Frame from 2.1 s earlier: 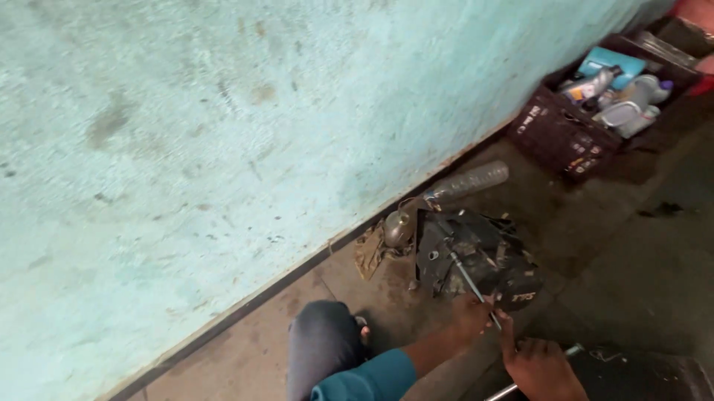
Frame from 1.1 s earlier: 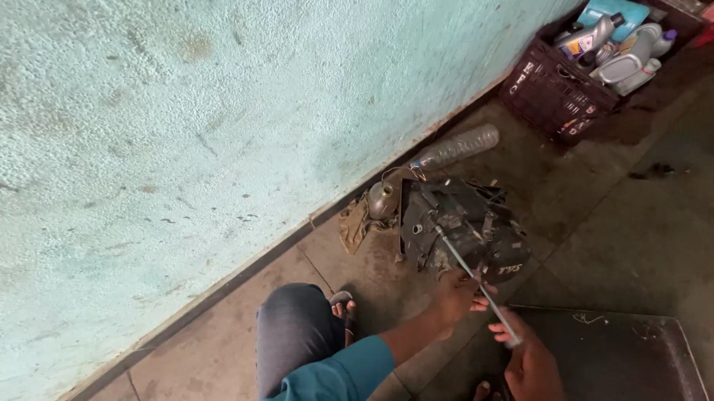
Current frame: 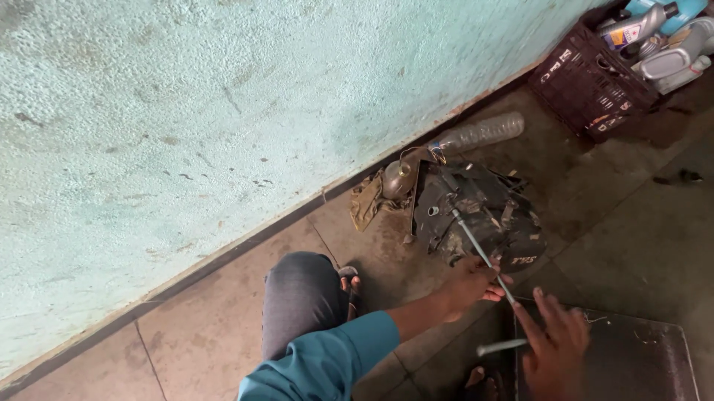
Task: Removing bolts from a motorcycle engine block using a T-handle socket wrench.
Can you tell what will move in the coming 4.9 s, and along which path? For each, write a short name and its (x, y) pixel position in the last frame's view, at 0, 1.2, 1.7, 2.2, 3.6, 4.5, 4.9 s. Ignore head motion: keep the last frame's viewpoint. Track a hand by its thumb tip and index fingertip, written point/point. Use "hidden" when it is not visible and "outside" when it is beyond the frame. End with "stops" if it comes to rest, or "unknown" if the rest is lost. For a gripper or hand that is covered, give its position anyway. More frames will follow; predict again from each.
T-handle socket wrench: (496, 278) (504, 274) (492, 277) (495, 276) (487, 271) (483, 274) (473, 270)
left hand: (497, 266)/(502, 271) (497, 259)/(502, 256) (489, 259)/(496, 257) (490, 256)/(503, 256) (493, 245)/(500, 254) (487, 246)/(496, 251) (483, 245)/(491, 252)
right hand: (532, 329)/(525, 304) (476, 362)/(477, 350) (503, 363)/(493, 327) (535, 355)/(541, 318) (498, 343)/(513, 306) (529, 361)/(547, 309) (495, 376)/(500, 327)

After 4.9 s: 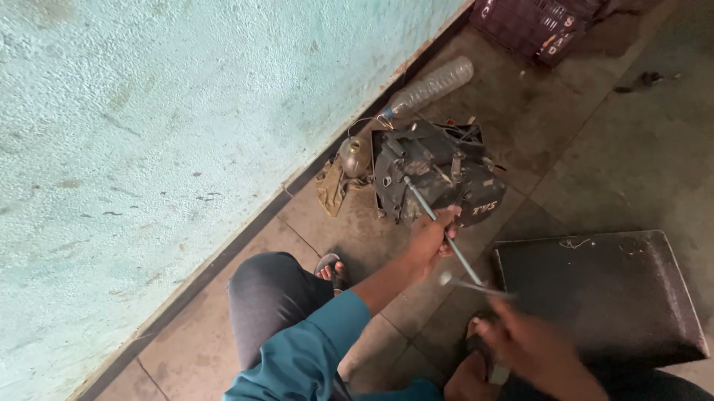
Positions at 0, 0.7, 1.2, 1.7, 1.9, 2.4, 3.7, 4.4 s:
left hand: (451, 210)/(462, 215) (461, 213)/(460, 226) (457, 212)/(465, 220) (463, 215)/(468, 225) (461, 215)/(472, 223) (463, 216)/(473, 224) (464, 225)/(475, 226) (460, 220)/(478, 230)
right hand: (484, 338)/(481, 288) (487, 342)/(485, 280) (478, 352)/(466, 294) (485, 362)/(467, 300) (496, 336)/(484, 293) (496, 330)/(493, 290) (485, 351)/(475, 289) (510, 339)/(507, 287)

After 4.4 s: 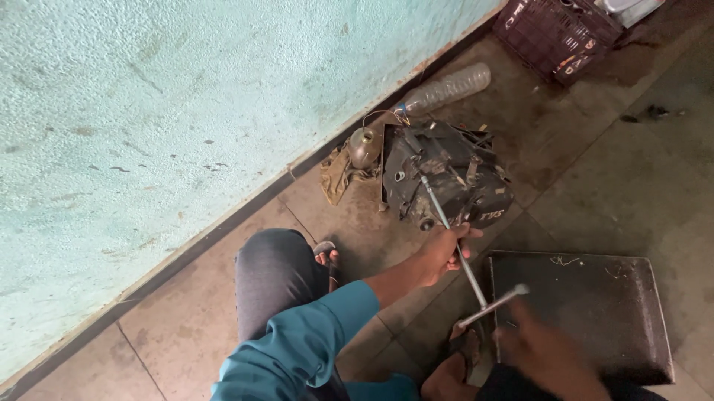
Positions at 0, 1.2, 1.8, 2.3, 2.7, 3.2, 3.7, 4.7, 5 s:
T-handle socket wrench: (459, 247) (463, 247) (466, 247) (467, 247) (464, 248) (406, 191) (362, 176) (371, 173) (405, 178)
left hand: (464, 224)/(480, 236) (471, 216)/(487, 244) (479, 221)/(495, 251) (482, 222)/(497, 251) (483, 230)/(499, 258) (416, 177)/(435, 202) (364, 158)/(388, 172) (380, 158)/(408, 178) (420, 169)/(439, 195)
right hand: (500, 347)/(502, 295) (474, 361)/(463, 316) (497, 345)/(496, 298) (495, 356)/(489, 309) (503, 355)/(487, 313) (487, 190)/(488, 182) (431, 176)/(437, 166) (533, 259)/(540, 254) (557, 338)/(561, 331)

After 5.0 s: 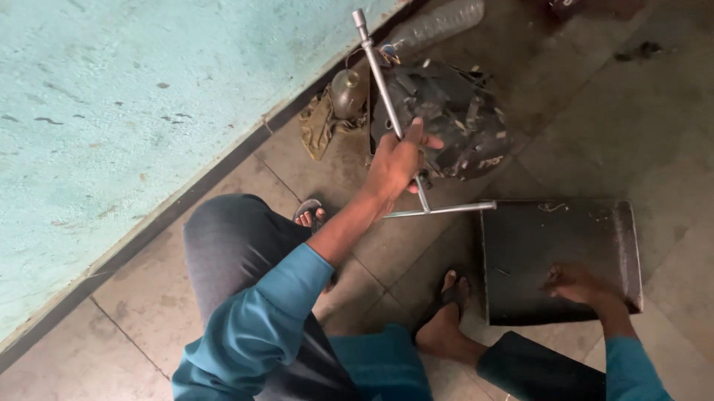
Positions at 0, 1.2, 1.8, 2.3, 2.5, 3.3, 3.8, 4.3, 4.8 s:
T-handle socket wrench: (399, 131) (467, 210) (489, 205) (483, 194) (482, 190) (482, 190) (484, 188) (486, 183) (509, 191)
left hand: (416, 120)/(437, 149) (481, 212)/(490, 221) (497, 209)/(503, 215) (492, 191)/(493, 210) (495, 191)/(493, 210) (493, 191)/(493, 209) (493, 189)/(495, 205) (496, 180)/(496, 198) (532, 223)/(524, 213)
right hand: (543, 286)/(547, 279) (475, 273)/(454, 271) (517, 240)/(499, 221) (503, 222)/(489, 208) (506, 222)/(488, 208) (507, 219)/(488, 202) (516, 216)/(491, 199) (514, 208)/(490, 200) (535, 214)/(512, 215)

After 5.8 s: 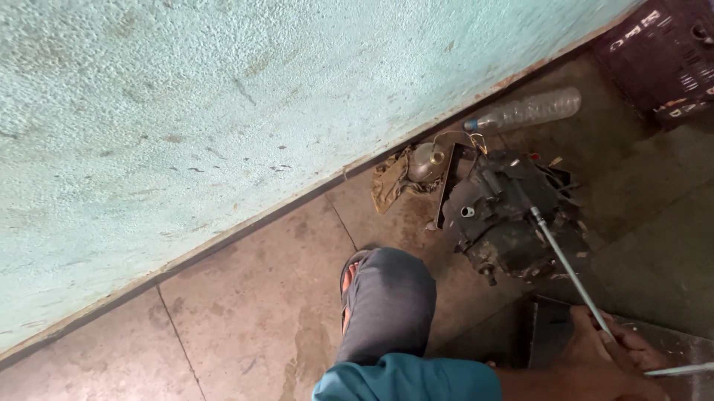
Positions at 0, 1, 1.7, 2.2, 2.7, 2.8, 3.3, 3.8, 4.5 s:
T-handle socket wrench: (586, 297) (600, 310) (584, 306) (553, 296) (574, 277) (558, 279) (551, 271) (567, 293) (568, 287)
left hand: (639, 352)/(619, 338) (638, 386)/(645, 332) (588, 353)/(610, 324) (568, 300)/(571, 323) (588, 275)/(608, 305) (573, 276)/(592, 298) (543, 262)/(558, 267) (550, 266)/(574, 268) (556, 260)/(576, 265)
right hand: (633, 325)/(615, 312) (619, 378)/(616, 324) (607, 363)/(610, 320) (581, 351)/(579, 322) (625, 330)/(593, 319) (598, 308)/(567, 311) (572, 336)/(570, 318) (617, 352)/(627, 325) (585, 328)/(571, 317)

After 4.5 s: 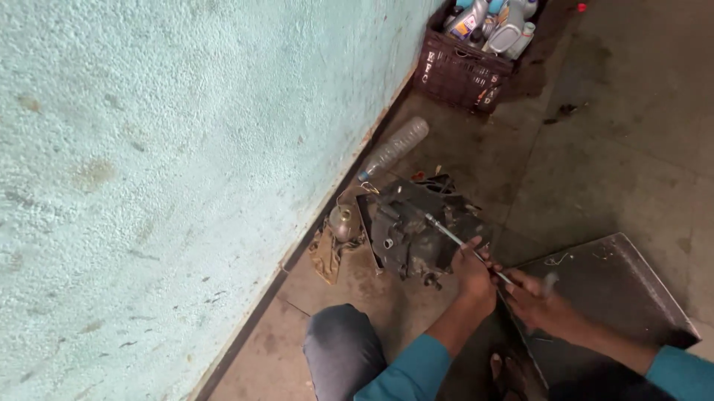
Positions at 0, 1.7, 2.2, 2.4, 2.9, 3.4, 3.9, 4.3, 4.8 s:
T-handle socket wrench: (482, 260) (482, 232) (487, 271) (503, 265) (485, 263) (480, 283) (479, 283) (468, 282) (473, 278)
right hand: (508, 285)/(496, 281) (488, 279)/(475, 265) (496, 293)/(487, 265) (503, 277)/(495, 250) (499, 277)/(488, 269) (508, 303)/(491, 286) (559, 300)/(536, 292) (510, 336)/(511, 336) (508, 355)/(492, 352)

